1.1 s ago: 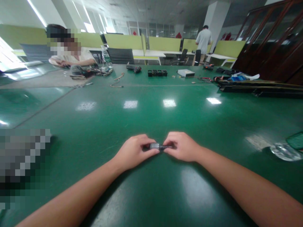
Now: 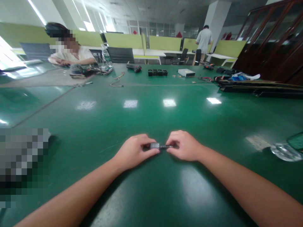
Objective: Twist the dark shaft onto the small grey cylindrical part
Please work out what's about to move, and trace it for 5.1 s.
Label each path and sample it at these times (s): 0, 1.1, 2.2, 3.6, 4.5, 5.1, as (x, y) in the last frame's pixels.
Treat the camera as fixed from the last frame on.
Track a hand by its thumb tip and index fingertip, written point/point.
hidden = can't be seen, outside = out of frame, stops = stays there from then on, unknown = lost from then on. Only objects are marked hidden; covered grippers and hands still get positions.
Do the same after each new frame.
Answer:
right hand: (168, 150)/(168, 149) (172, 150)/(172, 148) (175, 149)/(175, 147) (168, 151)/(161, 140) (165, 152)/(161, 147) (164, 152)/(161, 148)

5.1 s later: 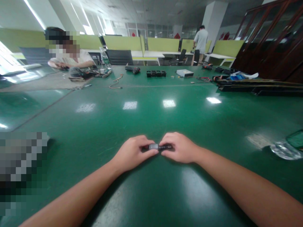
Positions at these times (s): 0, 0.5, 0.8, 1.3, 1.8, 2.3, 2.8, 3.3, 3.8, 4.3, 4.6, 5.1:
right hand: (163, 153)/(160, 149) (164, 152)/(160, 149) (164, 152)/(161, 149) (163, 153)/(162, 150) (164, 152)/(164, 150) (166, 151)/(166, 150) (168, 151)/(168, 150) (170, 151)/(170, 149) (172, 150)/(172, 148) (175, 148)/(175, 147) (173, 148)/(172, 147) (167, 151)/(161, 144)

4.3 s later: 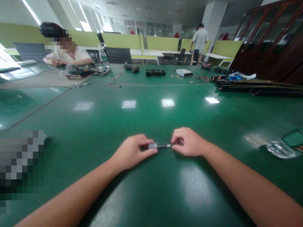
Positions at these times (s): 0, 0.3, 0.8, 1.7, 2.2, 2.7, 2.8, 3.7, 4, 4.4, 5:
right hand: (174, 147)/(174, 146) (172, 147)/(171, 147) (166, 150)/(161, 143) (163, 150)/(159, 146) (162, 151)/(158, 147) (161, 150)/(158, 148) (161, 150)/(158, 148) (162, 150)/(159, 149) (162, 150)/(160, 150) stops

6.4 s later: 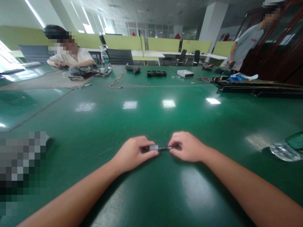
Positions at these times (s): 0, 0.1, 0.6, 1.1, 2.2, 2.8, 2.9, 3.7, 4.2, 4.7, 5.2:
right hand: (172, 150)/(170, 150) (172, 150)/(170, 150) (175, 150)/(172, 150) (176, 150)/(173, 150) (166, 153)/(161, 146) (163, 152)/(162, 149) (163, 152)/(162, 150) (163, 152)/(161, 151) (163, 152)/(162, 151) stops

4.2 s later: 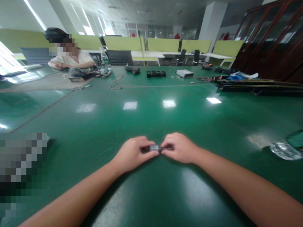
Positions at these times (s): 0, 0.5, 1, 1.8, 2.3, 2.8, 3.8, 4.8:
right hand: (162, 152)/(161, 151) (163, 152)/(161, 151) (164, 152)/(163, 151) (171, 150)/(170, 148) (174, 148)/(173, 147) (170, 150)/(168, 148) (165, 152)/(157, 140) (162, 152)/(159, 149)

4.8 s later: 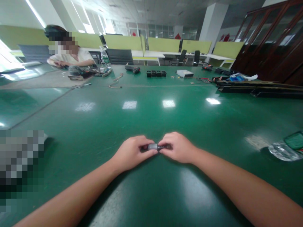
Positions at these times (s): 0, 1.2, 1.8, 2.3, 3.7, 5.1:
right hand: (160, 151)/(158, 149) (161, 152)/(160, 151) (162, 152)/(160, 151) (163, 152)/(161, 151) (169, 152)/(168, 151) (167, 151)/(164, 149)

